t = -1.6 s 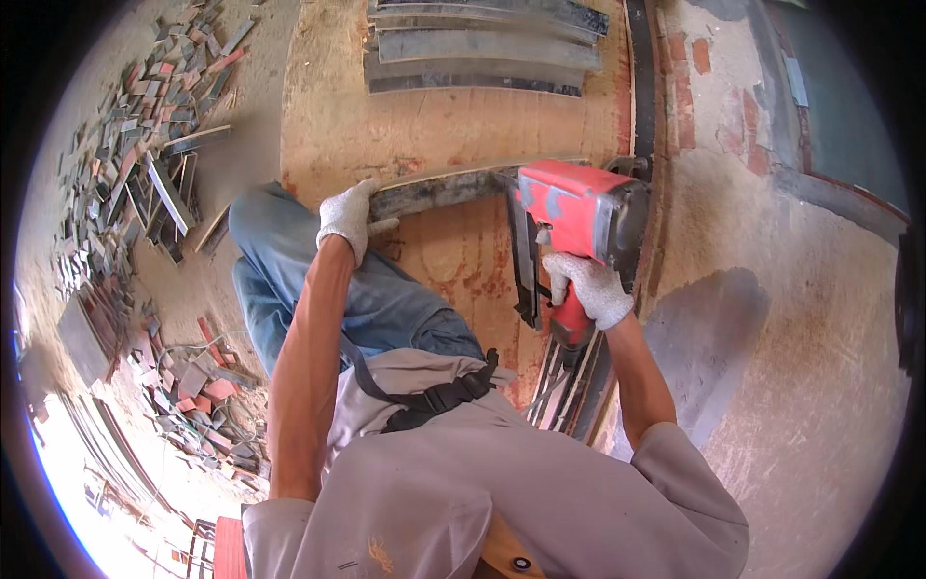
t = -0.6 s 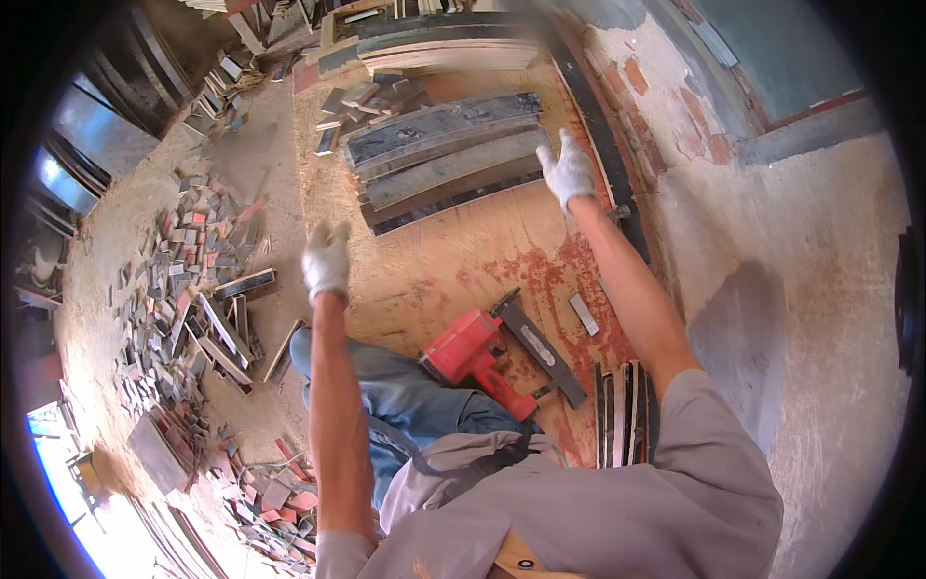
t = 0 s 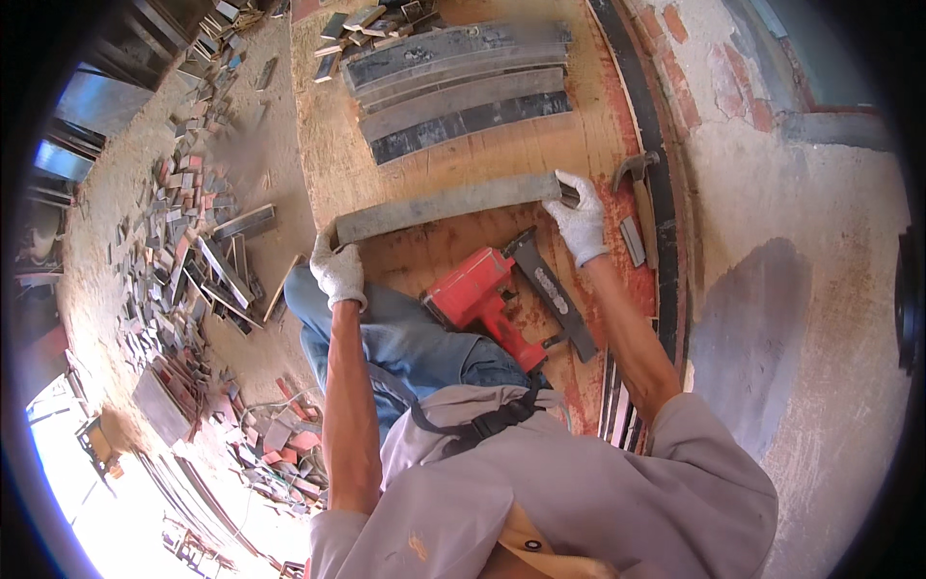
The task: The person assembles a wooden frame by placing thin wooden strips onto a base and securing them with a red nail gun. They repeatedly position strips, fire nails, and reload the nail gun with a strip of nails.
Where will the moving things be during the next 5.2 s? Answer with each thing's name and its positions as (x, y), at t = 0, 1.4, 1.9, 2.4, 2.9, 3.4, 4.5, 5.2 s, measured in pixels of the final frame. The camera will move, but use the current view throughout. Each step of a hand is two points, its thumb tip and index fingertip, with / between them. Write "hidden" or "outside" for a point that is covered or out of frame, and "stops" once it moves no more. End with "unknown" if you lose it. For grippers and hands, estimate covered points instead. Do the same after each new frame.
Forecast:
grey wooden strip: (449, 203) (473, 240) (464, 244) (461, 237) (451, 229) (455, 231) (455, 231) (462, 230)
left hand: (351, 244)/(337, 221) (353, 237)/(346, 228) (346, 250)/(341, 235) (359, 246)/(341, 242) (352, 248)/(340, 243) (352, 253)/(338, 248) (350, 255)/(339, 251) (395, 231)/(382, 215)
right hand: (546, 201)/(556, 174) (582, 207)/(580, 198) (571, 227)/(570, 215) (562, 221)/(562, 212) (552, 203)/(552, 193) (552, 205)/(552, 198) (552, 201)/(553, 198) (550, 197)/(552, 201)

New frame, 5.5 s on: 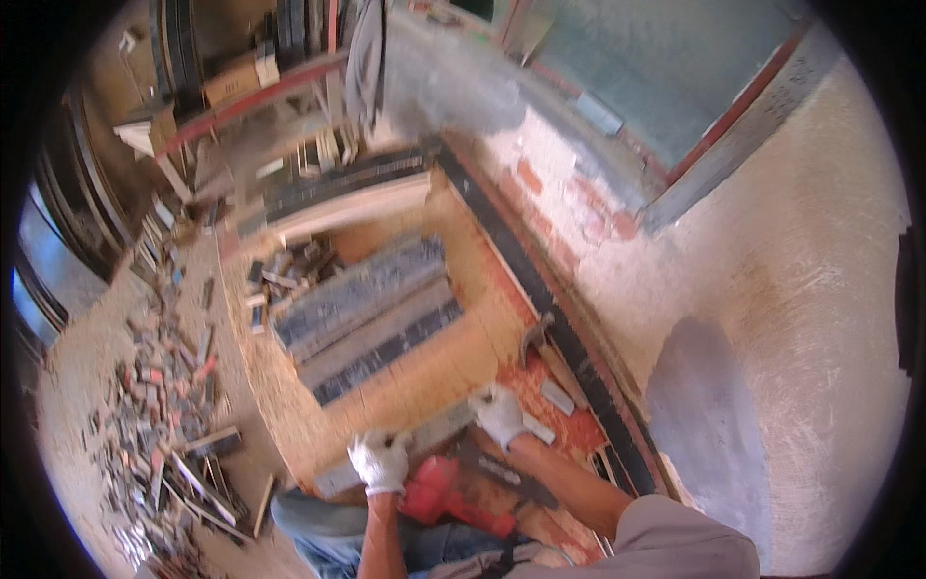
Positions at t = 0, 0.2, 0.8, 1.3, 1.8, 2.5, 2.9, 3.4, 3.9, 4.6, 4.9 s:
red nail gun: (456, 492) (456, 492) (449, 484) (542, 449) (545, 415) (539, 409) (518, 418) (495, 426) (500, 430) (502, 438) (490, 440)
left hand: (406, 438)/(395, 442) (404, 435)/(396, 436) (401, 431)/(394, 434) (404, 431)/(394, 436) (399, 429)/(392, 434) (403, 429)/(397, 433) (405, 429)/(399, 434) (406, 427)/(398, 433) (330, 451)/(310, 461) (362, 466)/(351, 465) (368, 463)/(368, 463)
right hand: (471, 396)/(476, 399) (470, 397)/(475, 398) (449, 511)/(465, 468) (528, 474)/(535, 480) (535, 436)/(543, 453) (528, 432)/(524, 431) (514, 443)/(515, 447) (492, 451)/(506, 464) (491, 458)/(497, 463) (494, 468)/(500, 472) (485, 471)/(492, 473)

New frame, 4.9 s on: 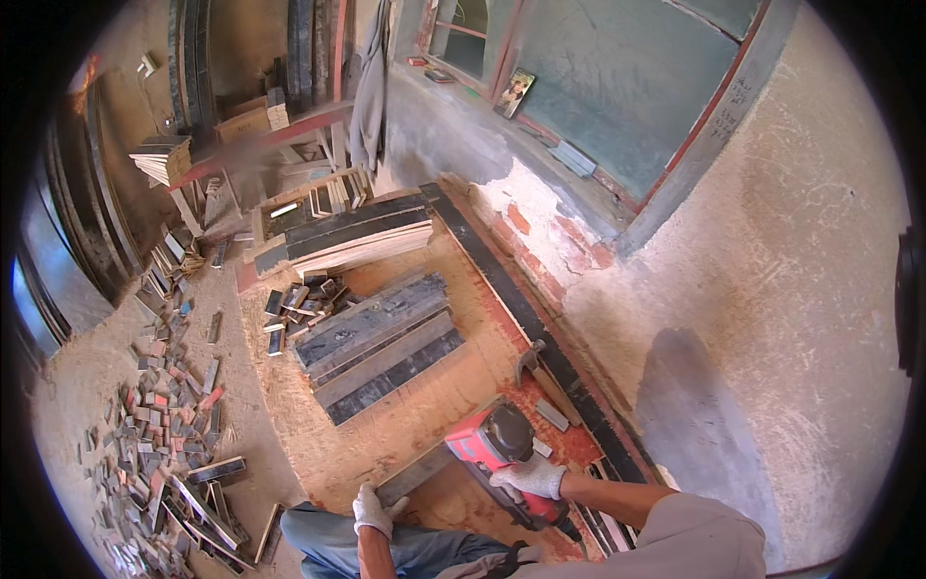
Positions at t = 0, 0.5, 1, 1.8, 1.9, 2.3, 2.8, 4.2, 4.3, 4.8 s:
red nail gun: (495, 452) (495, 451) (493, 454) (495, 455) (494, 456) (499, 453) (527, 448) (499, 467) stops
grey wooden strip: (422, 468) (423, 468) (423, 465) (426, 463) (426, 464) (428, 462) (439, 458) (427, 464) (426, 465) (434, 459)
left hand: (380, 480)/(379, 483) (379, 482)/(383, 481) (394, 487)/(386, 484) (390, 486)/(386, 484) (399, 487)/(387, 486) (389, 479)/(387, 479) (379, 484)/(384, 484) (374, 479)/(388, 478) (374, 479)/(388, 478) (384, 478)/(401, 473)
right hand: (492, 480)/(498, 483) (491, 479)/(498, 483) (488, 485)/(495, 482) (487, 483)/(492, 481) (487, 479)/(496, 485) (493, 479)/(499, 479) (514, 475)/(521, 486) (491, 495)/(491, 507) (488, 495)/(489, 507) (488, 501)/(498, 513)

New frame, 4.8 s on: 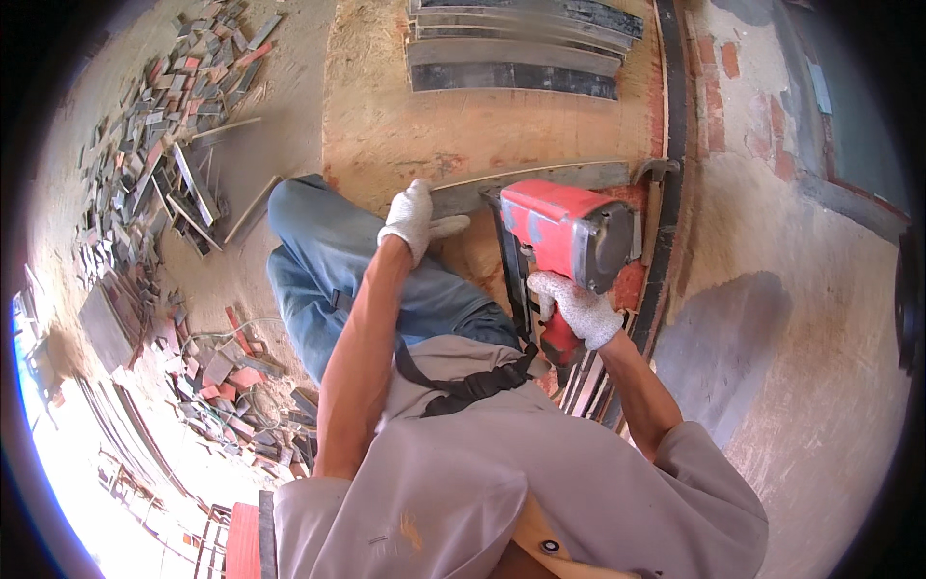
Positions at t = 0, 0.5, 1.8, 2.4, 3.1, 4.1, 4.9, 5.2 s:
red nail gun: (557, 252) (538, 249) (482, 275) stops
grey wooden strip: (492, 190) (498, 180) (204, 188) stops
grey-brown wooden strip: (514, 54) (514, 54) (498, 67) (576, 86) (498, 211) (498, 172) (470, 164) (470, 162)
black wooden strip: (514, 77) (514, 77) (496, 84) (502, 100) (458, 135) (471, 145) (463, 147) hidden
left hand: (425, 182)/(447, 186) (430, 187)/(449, 192) (414, 95)/(380, 72) (422, 121)/(414, 105) (363, 156)/(353, 152) (363, 170)/(357, 158) (354, 168)/(348, 165) (357, 172)/(355, 155)
right hand: (533, 278)/(531, 297) (510, 287)/(515, 291) (588, 87)/(596, 67) (683, 154)/(679, 140) (619, 192)/(605, 182) (618, 170)/(607, 158) (589, 146)/(580, 137) (587, 149)/(579, 138)

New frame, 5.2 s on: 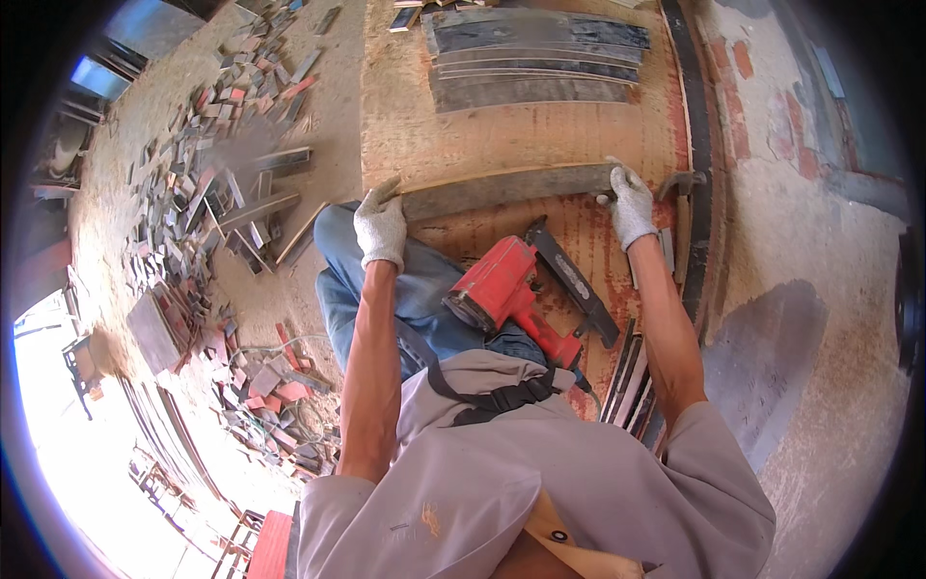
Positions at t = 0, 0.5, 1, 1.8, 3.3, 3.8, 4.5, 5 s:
left hand: (398, 197)/(396, 182) (405, 206)/(400, 207) (398, 196)/(393, 199) (406, 197)/(393, 196) (402, 194)/(390, 185) (407, 196)/(400, 199) (402, 189)/(392, 189) (396, 186)/(382, 183)

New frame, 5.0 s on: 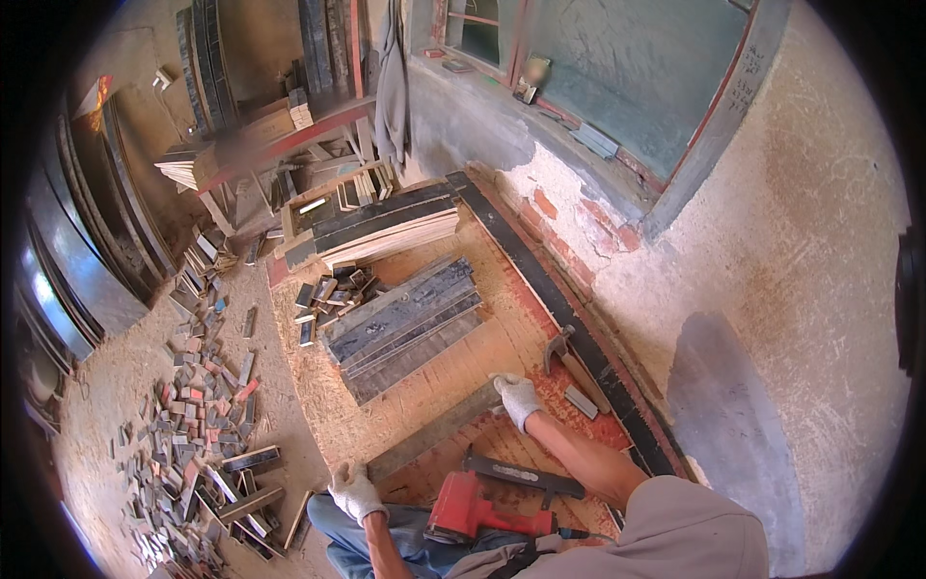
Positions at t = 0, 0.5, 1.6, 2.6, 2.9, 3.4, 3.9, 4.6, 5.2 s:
left hand: (356, 467)/(345, 468) (365, 474)/(354, 468) (363, 478)/(356, 475) (361, 477)/(358, 475) (361, 477)/(358, 476) (356, 478)/(352, 475) (414, 450)/(407, 448) (425, 443)/(422, 443) (425, 443)/(421, 450)
right hand: (495, 379)/(488, 376) (491, 384)/(487, 377) (494, 392)/(495, 394) (494, 390)/(498, 393) (493, 391)/(498, 396) (493, 392)/(496, 396) (498, 396)/(500, 396) (499, 396)/(502, 399) (492, 438)/(500, 412)

